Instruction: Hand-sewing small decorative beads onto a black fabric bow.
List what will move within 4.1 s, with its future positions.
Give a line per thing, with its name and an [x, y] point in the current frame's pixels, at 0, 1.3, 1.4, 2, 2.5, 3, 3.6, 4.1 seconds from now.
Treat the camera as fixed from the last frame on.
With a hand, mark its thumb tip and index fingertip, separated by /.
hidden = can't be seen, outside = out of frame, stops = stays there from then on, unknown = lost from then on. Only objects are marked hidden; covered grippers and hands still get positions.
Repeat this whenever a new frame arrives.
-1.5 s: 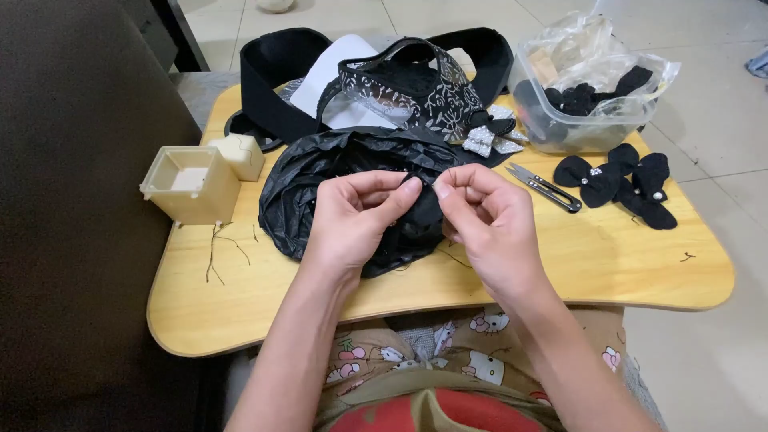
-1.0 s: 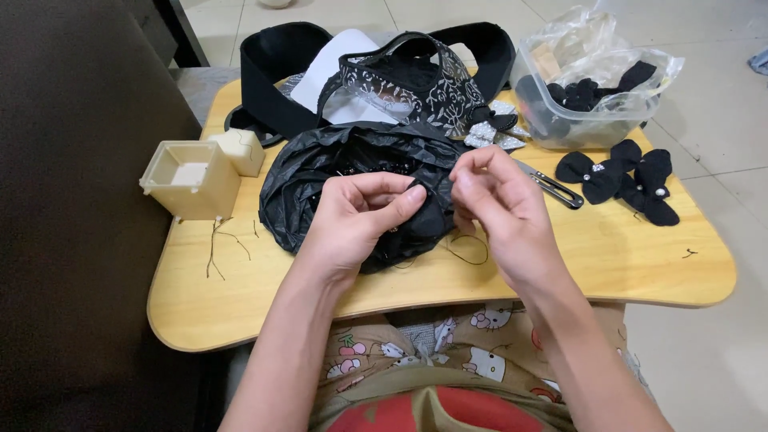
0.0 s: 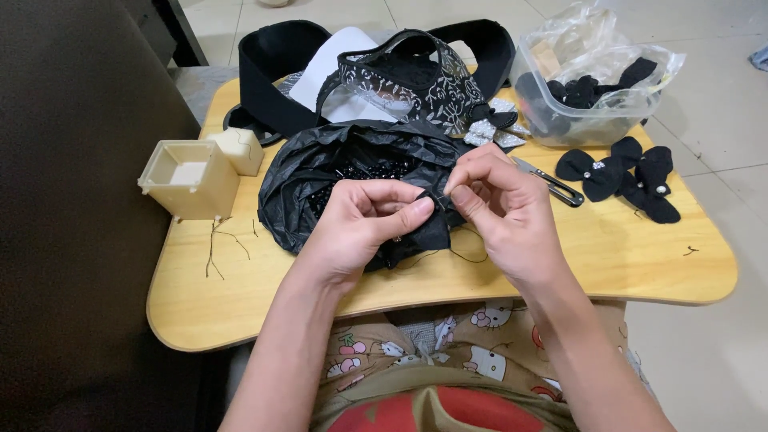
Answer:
black fabric bow with rhinestone: [415, 232] [416, 234] [415, 234] [416, 235] [411, 230] [407, 231] [318, 235] [271, 224]
sewing needle with black thread: [440, 198] [438, 199] [437, 200] [436, 201] [429, 192] [425, 188] [573, 131] hidden
left hand: [427, 207]/[428, 200] [428, 209]/[431, 201] [428, 209]/[431, 201] [426, 210]/[429, 202] [420, 201]/[423, 193] [414, 201]/[417, 193] [329, 217]/[327, 211] [281, 198]/[284, 188]
right hand: [447, 183]/[444, 192] [437, 188]/[438, 197] [436, 189]/[439, 198] [434, 191]/[435, 198] [426, 195]/[425, 184] [431, 190]/[431, 171] [591, 124]/[584, 127] [539, 140]/[540, 135]

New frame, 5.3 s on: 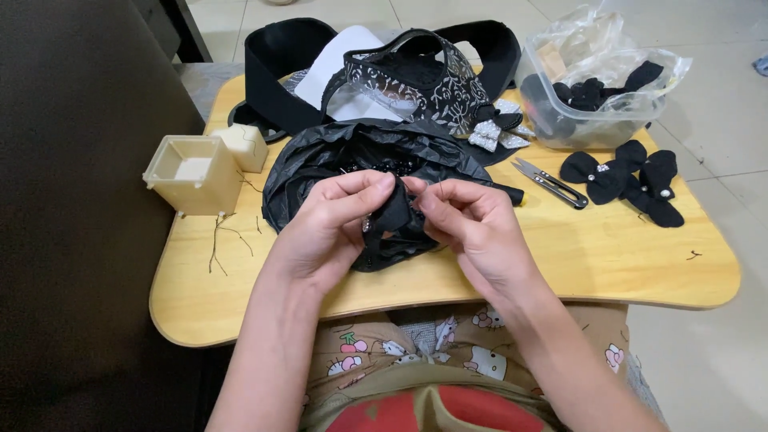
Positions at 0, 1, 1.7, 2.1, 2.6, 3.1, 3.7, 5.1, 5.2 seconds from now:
black fabric bow with rhinestone: [384, 221] [394, 252] [396, 265] [394, 270] [390, 260] [386, 245] [394, 205] [205, 207] [204, 209]
sewing needle with black thread: [414, 198] [427, 209] [428, 229] [427, 236] [421, 231] [405, 229] [417, 185] [597, 157] [597, 163]
left hand: [391, 182]/[401, 188] [410, 223]/[413, 229] [412, 240]/[416, 246] [414, 247]/[415, 255] [412, 233]/[415, 242] [401, 213]/[402, 219] [403, 182]/[397, 180] [173, 167]/[185, 172] [171, 169]/[186, 175]
right hand: [417, 192]/[414, 198] [435, 191]/[433, 199] [423, 209]/[427, 221] [425, 223]/[429, 231] [418, 220]/[418, 229] [425, 215]/[400, 199] [422, 203]/[423, 208] [610, 160]/[606, 159] [620, 154]/[612, 160]

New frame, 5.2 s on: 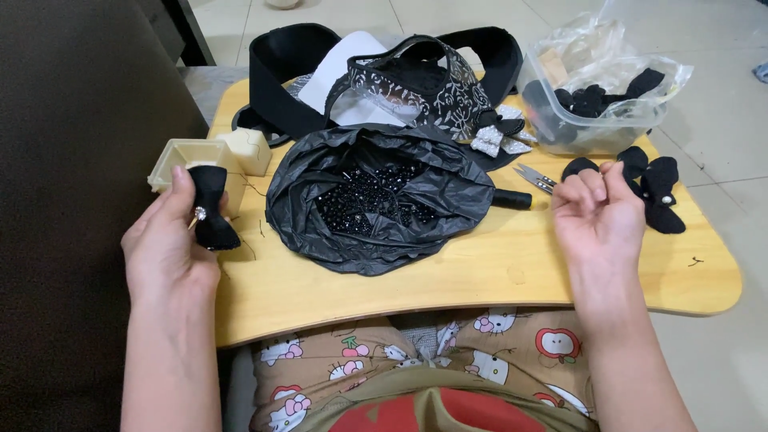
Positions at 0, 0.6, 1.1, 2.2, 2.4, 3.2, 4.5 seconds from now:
black fabric bow with rhinestone: [209, 211] [233, 241] [226, 256] stops
sewing needle with black thread: [599, 169] [577, 151] [532, 166] [498, 170] [421, 190] [417, 194] [439, 190]
left hand: [176, 171]/[191, 176] [227, 209]/[224, 211] [363, 210]/[359, 207] [360, 169]/[361, 174] [388, 170]/[396, 171] [409, 180]/[404, 178] [380, 208]/[372, 210]
right hand: [622, 161]/[614, 167] [582, 153]/[576, 166] [540, 167]/[532, 168] [511, 171]/[500, 165] [436, 198]/[422, 192] [427, 206]/[414, 199] [445, 193]/[440, 204]

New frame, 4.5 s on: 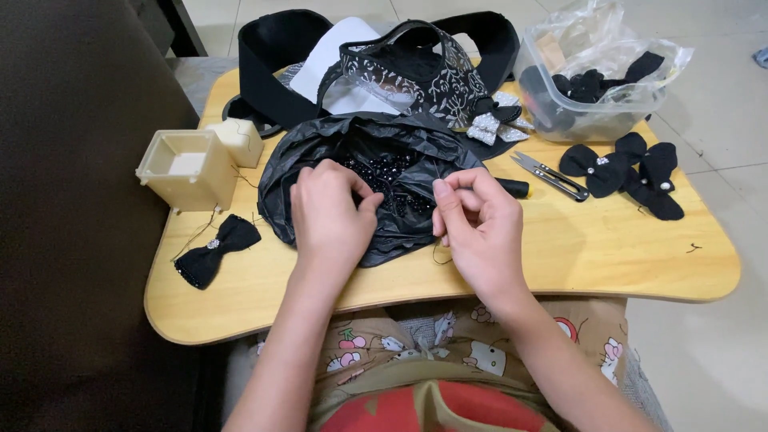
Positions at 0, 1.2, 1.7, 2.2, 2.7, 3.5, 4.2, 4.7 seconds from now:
sewing needle with black thread: [432, 181] [418, 186] [416, 191] [415, 189] [420, 186] [419, 193] [416, 193] [413, 196]
left hand: [375, 202]/[367, 203] [393, 178]/[380, 163] [408, 172]/[403, 169] [410, 174]/[402, 166] [400, 177]/[389, 159] [371, 198]/[365, 204] [376, 201]/[368, 203] [381, 176]/[372, 169]
right hand: [439, 185]/[433, 195] [425, 196]/[418, 211] [424, 197]/[417, 209] [423, 197]/[416, 209] [431, 191]/[424, 200] [429, 192]/[416, 197] [426, 193]/[413, 198] [424, 199]/[412, 203]

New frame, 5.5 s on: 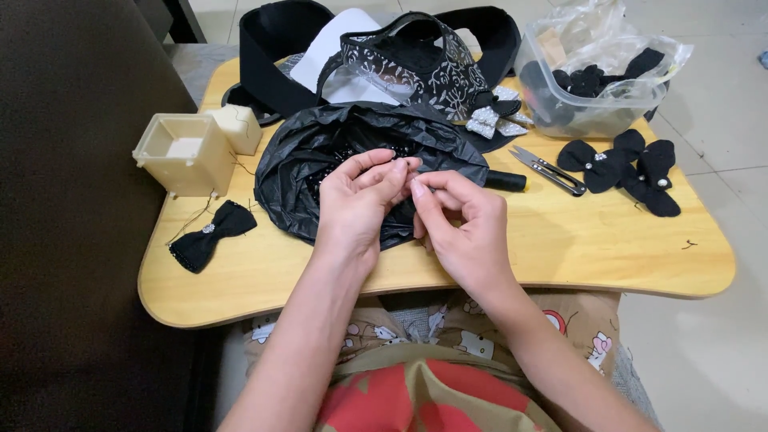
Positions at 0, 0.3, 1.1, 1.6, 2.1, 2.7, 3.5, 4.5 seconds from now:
sewing needle with black thread: [408, 176] [414, 178] [411, 181] [412, 179] [411, 180] [414, 175] [416, 174] [436, 170]
left hand: [402, 164]/[390, 154] [412, 171]/[396, 154] [371, 187]/[367, 189] [370, 179]/[361, 179] [380, 150]/[377, 156] [407, 156]/[400, 152] [412, 158]/[401, 155] [430, 169]/[412, 158]
right hand: [418, 188]/[405, 188] [420, 187]/[407, 186] [424, 183]/[411, 186] [424, 185]/[409, 187] [425, 184]/[410, 188] [422, 185]/[409, 191] [423, 185]/[410, 190] [442, 176]/[442, 167]

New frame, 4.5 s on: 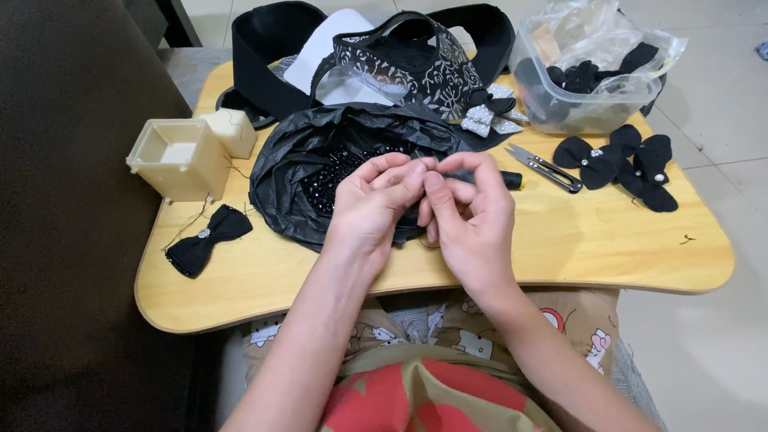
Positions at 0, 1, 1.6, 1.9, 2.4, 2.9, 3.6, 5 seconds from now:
black fabric bow with rhinestone: [208, 239] [264, 242] [304, 265] [310, 271] [370, 241] [380, 240] [392, 232] [230, 193]
sewing needle with black thread: [428, 169] [607, 121] hidden hidden hidden hidden hidden [563, 120]
left hand: [423, 168]/[405, 158] [274, 196]/[274, 181] [349, 207]/[349, 196] [357, 214]/[357, 203] [375, 214]/[374, 205] [382, 212]/[386, 203] [393, 194]/[394, 196] [201, 163]/[190, 146]
right hand: [434, 175]/[435, 166] [614, 126]/[606, 129] [371, 198]/[364, 189] [384, 206]/[382, 226] [417, 184]/[413, 193] [411, 193]/[411, 201] [422, 191]/[416, 195] [588, 113]/[580, 127]

